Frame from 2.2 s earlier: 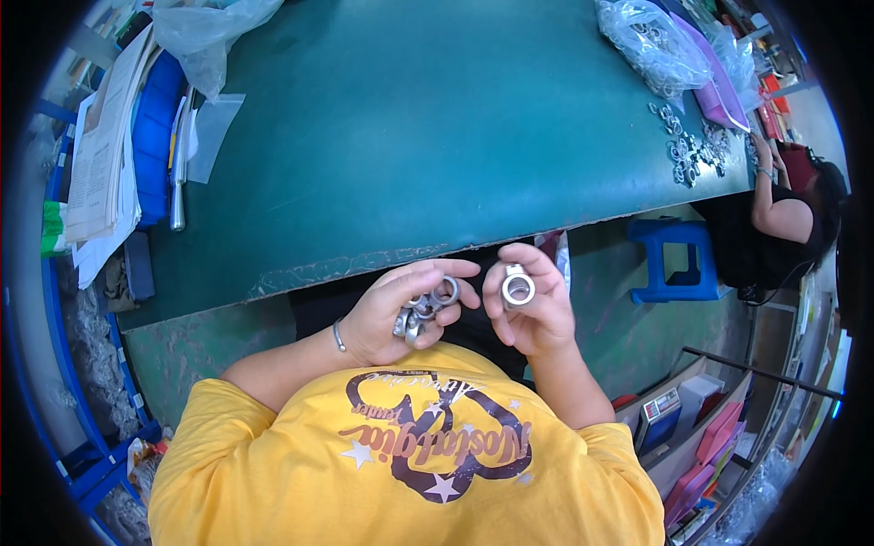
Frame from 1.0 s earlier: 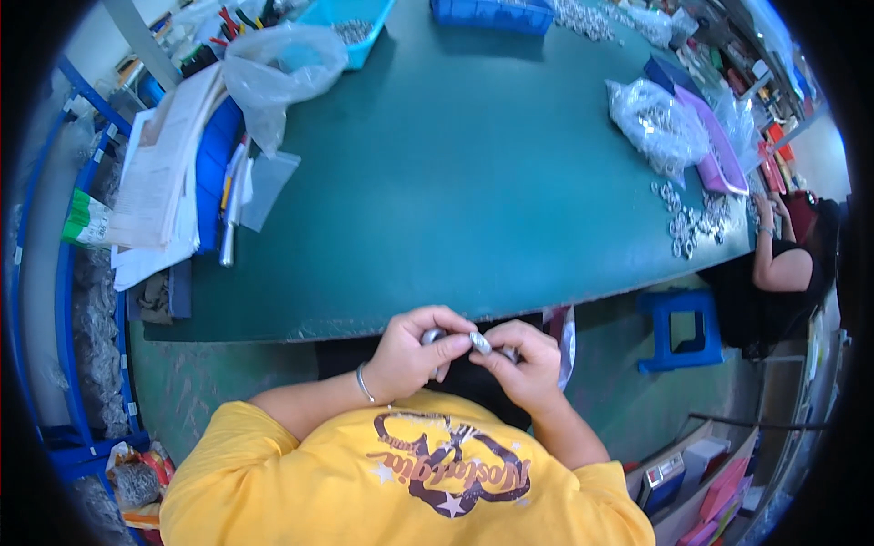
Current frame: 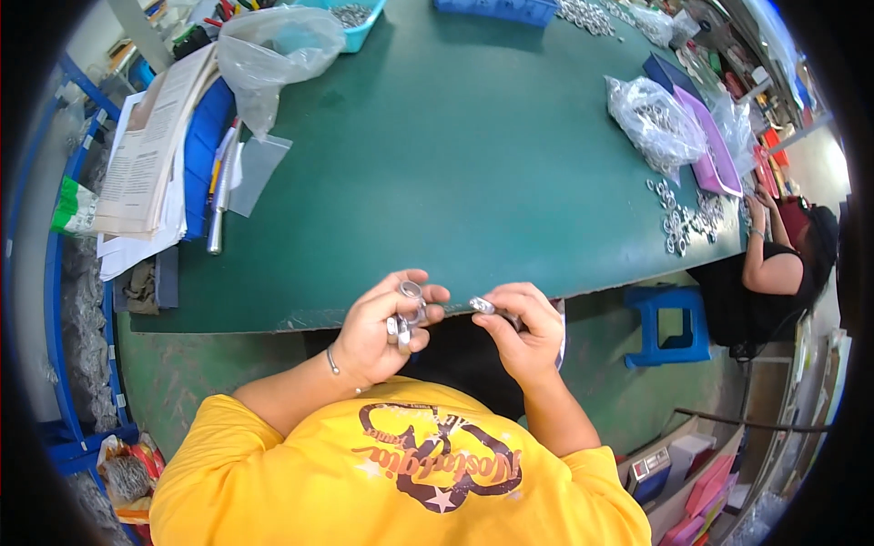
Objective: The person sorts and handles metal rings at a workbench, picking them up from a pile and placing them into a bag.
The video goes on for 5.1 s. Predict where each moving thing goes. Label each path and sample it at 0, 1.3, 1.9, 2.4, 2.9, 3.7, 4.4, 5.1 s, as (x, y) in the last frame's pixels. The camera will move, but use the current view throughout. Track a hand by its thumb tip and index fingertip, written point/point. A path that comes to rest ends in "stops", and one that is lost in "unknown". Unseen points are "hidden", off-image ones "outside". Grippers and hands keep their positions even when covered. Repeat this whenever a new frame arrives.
bunch of silver metal rings: (404, 319) (414, 341) (419, 335) (422, 334) (424, 333) (416, 330) (434, 313) (424, 307)
silver metal ring: (482, 304) (502, 327) hidden hidden hidden hidden hidden hidden
silver metal ring: (411, 291) (441, 311) (466, 314) (467, 319) (470, 326) (460, 313) (554, 356) hidden
left hand: (412, 297)/(421, 276) (432, 296)/(443, 293) (448, 316)/(451, 313) (457, 328)/(455, 328) (459, 334)/(457, 323) (455, 333)/(452, 318) (420, 270)/(468, 263) (428, 280)/(453, 265)
right hand: (477, 314)/(489, 300) (497, 324)/(496, 303) (464, 323)/(467, 303) (465, 318)/(466, 306) (474, 316)/(479, 304) (466, 328)/(466, 314) (563, 336)/(558, 332) (462, 336)/(473, 307)

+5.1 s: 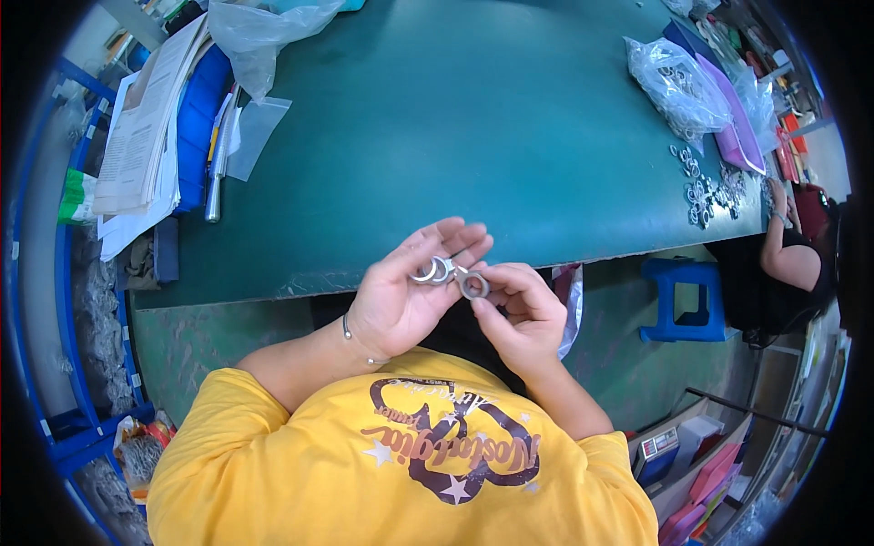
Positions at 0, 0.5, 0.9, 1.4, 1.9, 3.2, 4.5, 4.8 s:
bunch of silver metal rings: (432, 270) (430, 278) (431, 286) (432, 291) (441, 271) (428, 274) stops
silver metal ring: (472, 285) (483, 278) (484, 283) (483, 288) (504, 280) (512, 298) hidden hidden
silver metal ring: hidden hidden hidden hidden (448, 272) (481, 276) (506, 309) (522, 300)
left hand: (436, 240)/(463, 224) (467, 278)/(474, 265) (475, 296)/(471, 280) (479, 302)/(475, 285) (445, 285)/(453, 249) (461, 274)/(469, 261) (467, 281)/(474, 274) (459, 274)/(466, 266)
right hand: (473, 302)/(486, 270) (487, 293)/(508, 265) (488, 290)/(494, 271) (488, 292)/(489, 273) (509, 275)/(487, 272) (478, 286)/(490, 263) (501, 273)/(479, 273) (481, 295)/(495, 273)

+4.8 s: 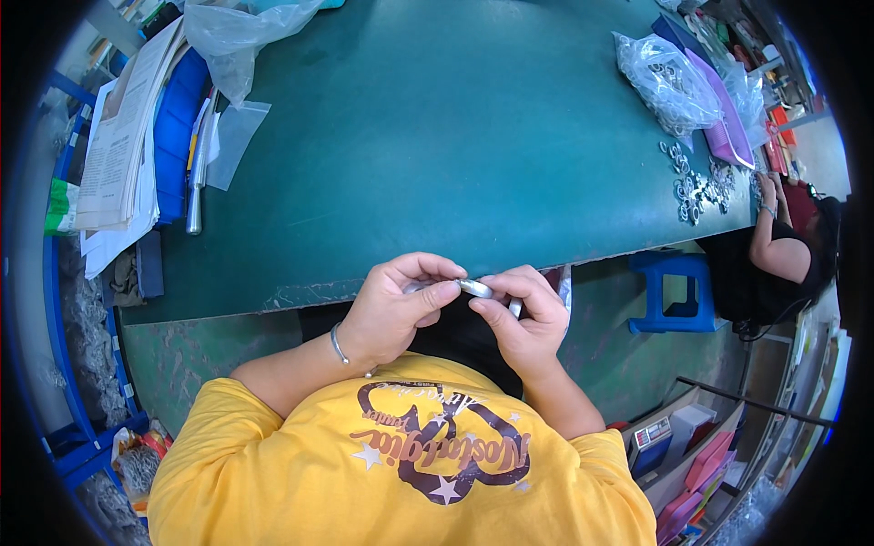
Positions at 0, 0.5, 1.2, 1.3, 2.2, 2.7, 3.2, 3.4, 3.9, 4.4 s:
silver metal ring: (475, 288) (507, 282) (511, 307) (511, 308) hidden hidden hidden hidden hidden hidden
silver metal ring: hidden (428, 256) (455, 287) (457, 289) (480, 292) (481, 299) (495, 298) (502, 296) (560, 316) hidden
left hand: (450, 282)/(458, 273) (441, 262)/(446, 246) (455, 297)/(453, 262) (453, 296)/(451, 263) (467, 310)/(468, 291) (467, 313)/(463, 303) (461, 302)/(456, 291) (455, 296)/(449, 287) (442, 290)/(438, 283) (386, 242)/(380, 239)
right hand: (473, 302)/(487, 280) (515, 294)/(510, 272) (467, 302)/(477, 277) (468, 302)/(478, 280) (481, 289)/(464, 285) (480, 292)/(475, 275) (497, 297)/(475, 288) (505, 295)/(480, 288) (577, 295)/(562, 289) (544, 326)/(548, 322)

